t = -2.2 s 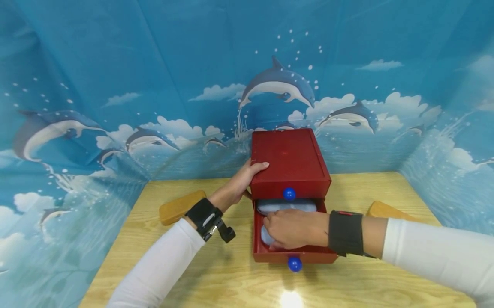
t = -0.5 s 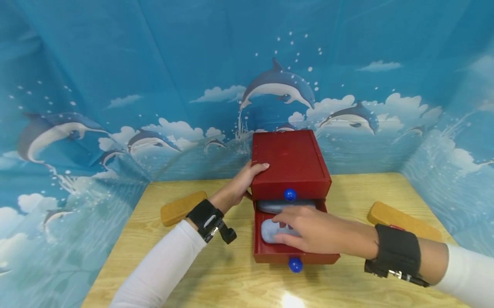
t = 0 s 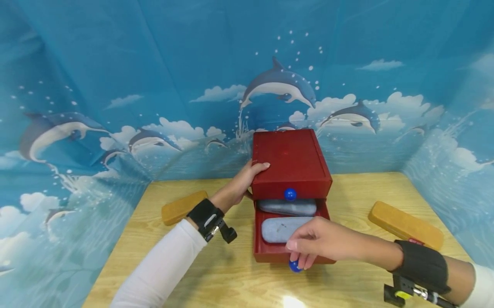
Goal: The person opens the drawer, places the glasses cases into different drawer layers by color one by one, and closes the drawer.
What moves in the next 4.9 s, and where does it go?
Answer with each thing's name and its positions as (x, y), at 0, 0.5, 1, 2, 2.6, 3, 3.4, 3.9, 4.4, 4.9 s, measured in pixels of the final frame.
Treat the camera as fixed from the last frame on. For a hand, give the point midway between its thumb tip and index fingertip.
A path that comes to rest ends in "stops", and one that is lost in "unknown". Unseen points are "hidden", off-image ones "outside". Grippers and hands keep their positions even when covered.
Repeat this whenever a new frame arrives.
light blue glasses case: (293, 229) (293, 229) (293, 229) (293, 226) (292, 216) (291, 211) (291, 206) (290, 203) hidden hidden
red drawer with blue knob: (296, 249) (296, 249) (296, 249) (295, 244) (294, 233) (294, 227) (292, 220) (291, 214) (290, 210) (289, 208)
right hand: (288, 250) (295, 277) (296, 283) (287, 266) (286, 251) (285, 244) (285, 234) (282, 226) (281, 219) (281, 214)

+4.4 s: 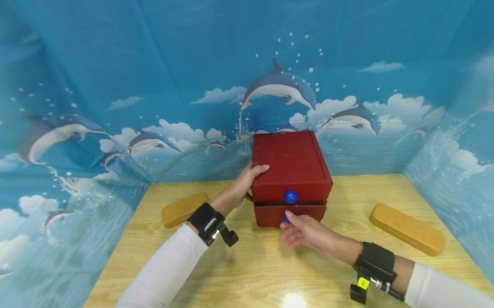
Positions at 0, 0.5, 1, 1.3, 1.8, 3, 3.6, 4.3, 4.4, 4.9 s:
red drawer with blue knob: hidden (289, 222) (289, 222) (289, 222) (289, 222) (289, 222) (289, 230) (290, 234) stops
right hand: (282, 221) (282, 217) (282, 219) (289, 228) (289, 230) (287, 234) (288, 249) (290, 258) (290, 259) (291, 264)

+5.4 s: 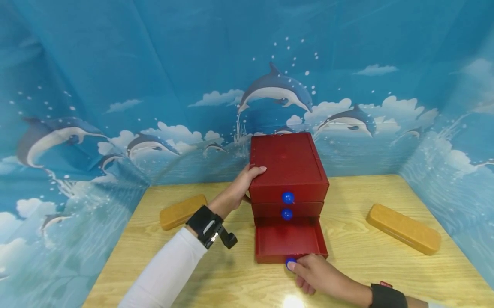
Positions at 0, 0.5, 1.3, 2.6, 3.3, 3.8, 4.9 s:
right hand: (292, 275) (292, 280) (294, 285) (336, 217) (374, 206) (383, 216) (380, 222)

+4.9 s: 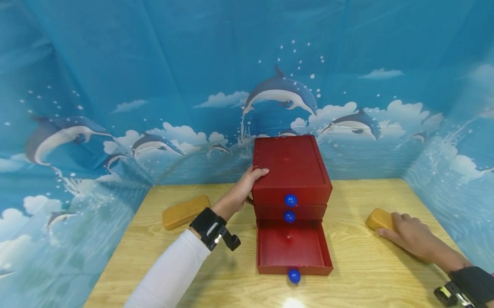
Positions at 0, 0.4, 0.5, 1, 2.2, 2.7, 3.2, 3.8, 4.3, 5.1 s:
yellow glasses case: (404, 233) (395, 234) (391, 234) (370, 232) (313, 244) (302, 245) (294, 243) (294, 239) (292, 235) (292, 231)
right hand: (383, 226) (372, 225) (368, 225) (351, 225) (293, 239) (283, 244) (277, 246) (276, 242) (276, 240) (280, 237)

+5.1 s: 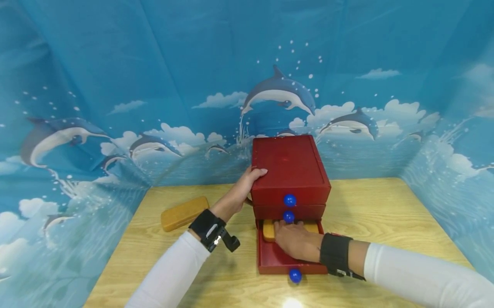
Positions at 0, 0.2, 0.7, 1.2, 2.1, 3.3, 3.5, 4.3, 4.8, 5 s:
left hand: (262, 166) (263, 166) (263, 166) (263, 165) (262, 166) (253, 172) (246, 177) (202, 209) (197, 208) (196, 209)
right hand: (279, 237) (280, 235) (282, 239) (280, 231) (302, 168) (305, 169) stops

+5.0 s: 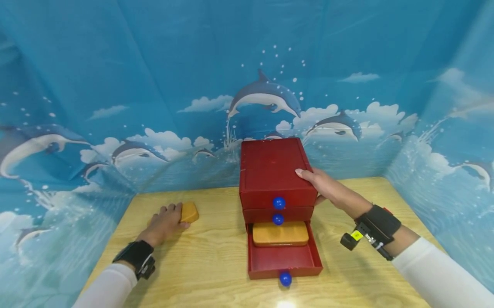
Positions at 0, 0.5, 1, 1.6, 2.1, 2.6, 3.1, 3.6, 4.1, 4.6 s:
yellow glasses case: (174, 219) (182, 226) (198, 237) (218, 242) (246, 249) (275, 248) (288, 247) (286, 252) (284, 252) (282, 253)
left hand: (184, 215) (193, 219) (210, 227) (231, 237) (258, 241) (285, 242) (297, 249) (294, 260) (289, 262) (287, 262)

